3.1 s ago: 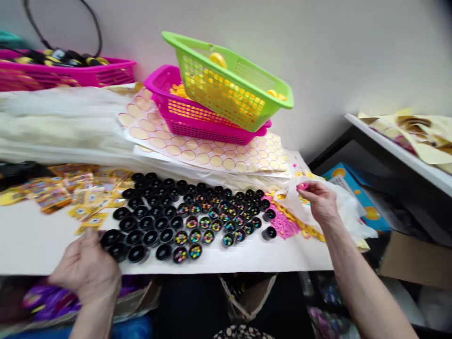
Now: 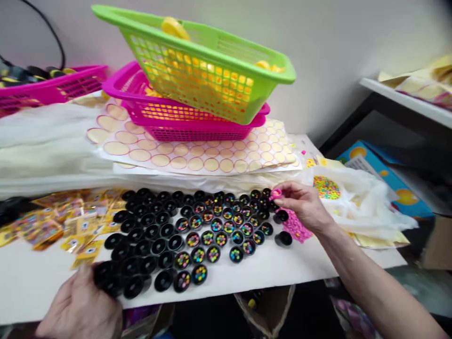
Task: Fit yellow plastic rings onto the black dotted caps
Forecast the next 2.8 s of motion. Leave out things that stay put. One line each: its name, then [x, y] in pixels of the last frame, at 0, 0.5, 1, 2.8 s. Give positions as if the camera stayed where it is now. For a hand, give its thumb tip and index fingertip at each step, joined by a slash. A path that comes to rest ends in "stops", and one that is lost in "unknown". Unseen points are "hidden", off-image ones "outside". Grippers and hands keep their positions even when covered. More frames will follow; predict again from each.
small pink scoop cap: [276, 193] [223, 197] [224, 194] [258, 191]
right hand: [276, 201]/[276, 192] [226, 199]/[225, 202] [228, 196]/[226, 199] [258, 199]/[257, 191]

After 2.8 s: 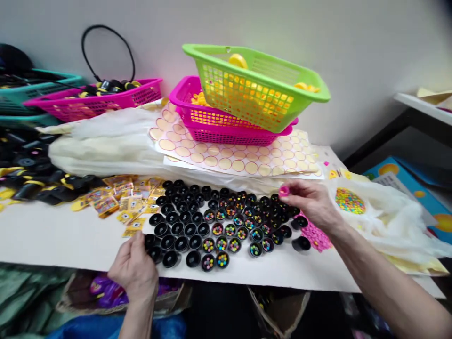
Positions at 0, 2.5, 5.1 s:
small pink scoop cap: [284, 190] [319, 183] [287, 193]
right hand: [284, 198]/[283, 190] [319, 191]/[322, 184] [286, 201]/[285, 194]

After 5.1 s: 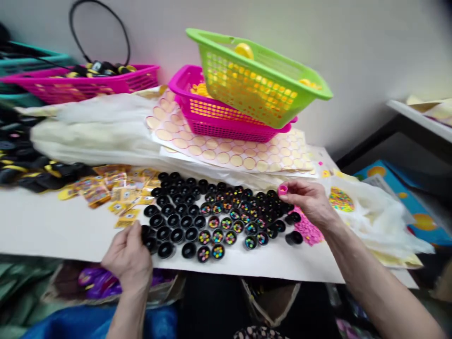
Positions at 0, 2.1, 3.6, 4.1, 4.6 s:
small pink scoop cap: [282, 189] [321, 192] [329, 191] [330, 193] [325, 190]
right hand: [282, 197]/[281, 190] [317, 200]/[320, 192] [324, 194]/[323, 189] [327, 197]/[327, 194] [317, 196]/[319, 190]

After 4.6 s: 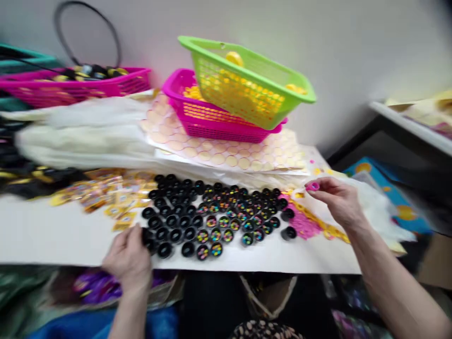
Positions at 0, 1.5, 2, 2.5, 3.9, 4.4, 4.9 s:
small pink scoop cap: [312, 186] [324, 195] [320, 192] [323, 181] [301, 185] [315, 190] [309, 192]
right hand: [306, 193]/[307, 187] [317, 196]/[317, 195] [318, 197]/[317, 194] [317, 184]/[320, 180] [297, 187]/[296, 182] [312, 196]/[312, 195] [306, 199]/[307, 191]

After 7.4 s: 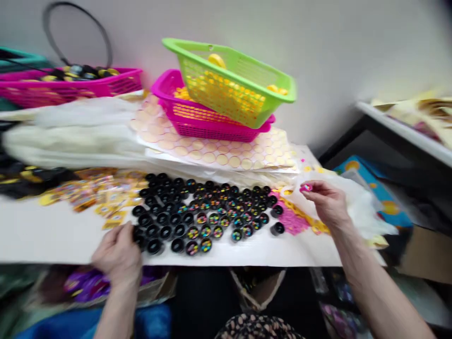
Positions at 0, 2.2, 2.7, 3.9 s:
small pink scoop cap: [306, 187] [310, 189] [306, 186] [245, 199]
right hand: [302, 193]/[306, 187] [308, 193]/[311, 189] [304, 190]/[306, 187] [245, 206]/[244, 197]

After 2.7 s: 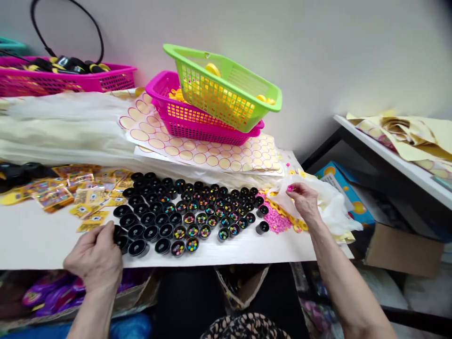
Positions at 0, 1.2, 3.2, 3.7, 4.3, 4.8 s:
small pink scoop cap: [290, 188] [233, 198] [295, 190] [292, 192] [288, 196] [179, 231]
left hand: [114, 223]/[108, 219] [112, 228]/[115, 230] unknown
right hand: [288, 192]/[290, 189] [233, 204]/[233, 197] [293, 195]/[293, 191] [288, 195]/[289, 196] [285, 203]/[287, 195] [179, 234]/[177, 239]

